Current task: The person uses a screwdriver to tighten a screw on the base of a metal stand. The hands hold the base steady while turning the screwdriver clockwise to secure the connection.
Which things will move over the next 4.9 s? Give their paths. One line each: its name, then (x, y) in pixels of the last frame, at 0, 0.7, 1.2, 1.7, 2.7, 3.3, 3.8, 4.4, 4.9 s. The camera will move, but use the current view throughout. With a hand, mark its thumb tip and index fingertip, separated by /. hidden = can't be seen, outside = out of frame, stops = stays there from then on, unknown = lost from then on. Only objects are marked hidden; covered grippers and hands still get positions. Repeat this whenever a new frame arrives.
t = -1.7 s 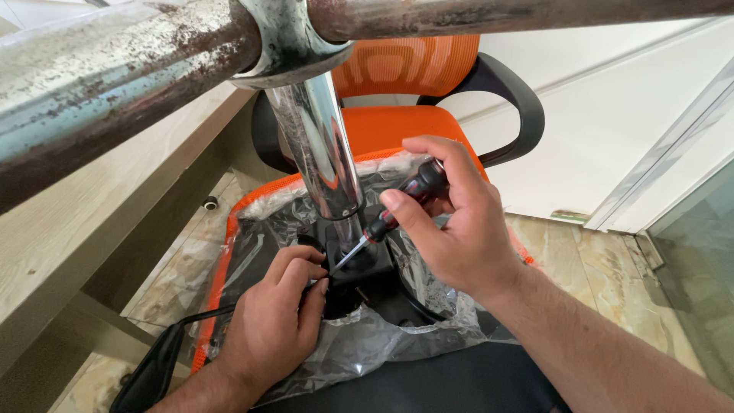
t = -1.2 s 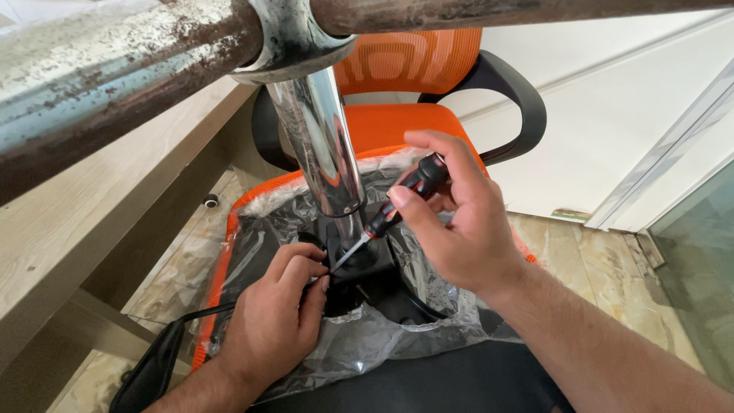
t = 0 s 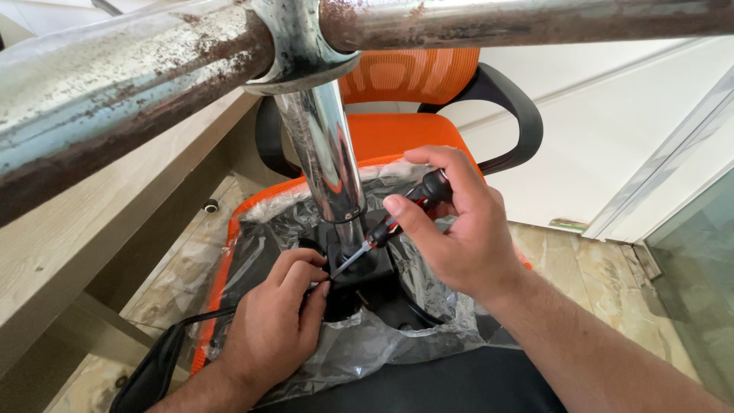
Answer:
black and red screwdriver: (395, 221) (391, 221) (390, 221) (391, 218) (394, 219) (392, 219) (393, 217) (394, 219) (454, 187)
left hand: (327, 289)/(318, 279) (326, 288)/(320, 278) (326, 288)/(320, 280) (326, 288)/(321, 278) (327, 288)/(322, 278) (326, 287)/(321, 277) (326, 285)/(308, 269) (324, 286)/(318, 276) (325, 282)/(311, 266)
right hand: (394, 201)/(408, 159) (399, 207)/(410, 146) (386, 209)/(407, 153) (398, 205)/(414, 141) (403, 204)/(410, 147) (398, 205)/(410, 150) (397, 207)/(415, 149) (406, 204)/(416, 153) (477, 149)/(497, 131)

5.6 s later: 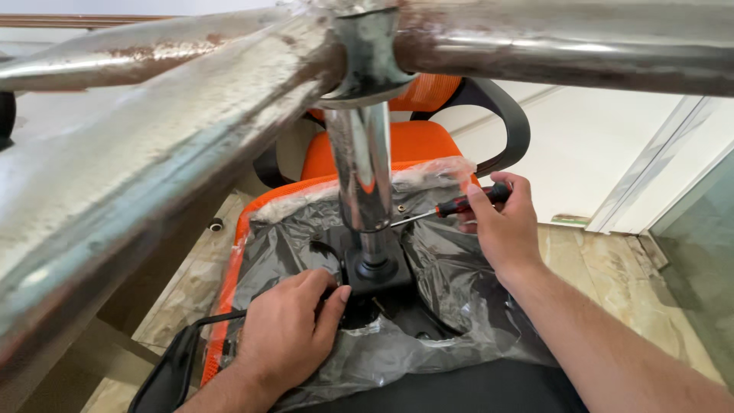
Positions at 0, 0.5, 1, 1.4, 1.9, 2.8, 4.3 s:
black and red screwdriver: (454, 206) (433, 212) (444, 207) (447, 208) (444, 211) stops
left hand: (344, 292)/(329, 297) (349, 305)/(331, 305) (341, 289)/(311, 243) (238, 152)/(282, 100) (240, 119)/(288, 94) (257, 114)/(294, 120) (399, 218)/(357, 204)
right hand: (474, 187)/(489, 179) (443, 207)/(457, 191) (460, 193)/(477, 181) (464, 195)/(479, 185) (462, 199)/(477, 189) (459, 208)/(473, 198) (453, 207)/(469, 192)

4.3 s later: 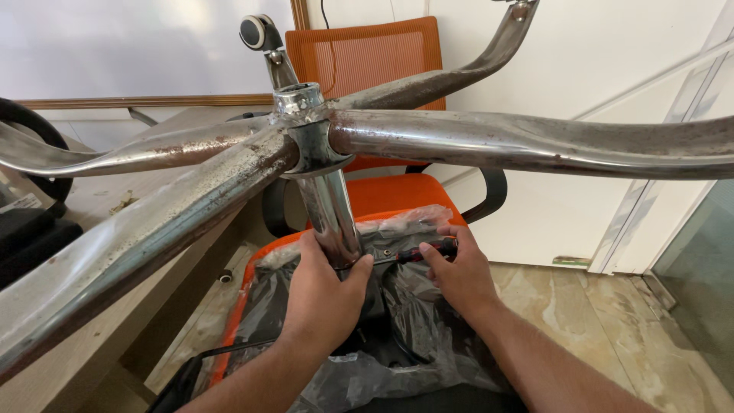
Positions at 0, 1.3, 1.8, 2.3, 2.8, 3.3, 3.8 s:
left hand: (367, 260)/(334, 250) (353, 321)/(324, 289) stops
right hand: (423, 248)/(438, 234) (428, 234)/(445, 232) (426, 236)/(442, 239) (427, 239)/(444, 235) (432, 234)/(442, 243) stops

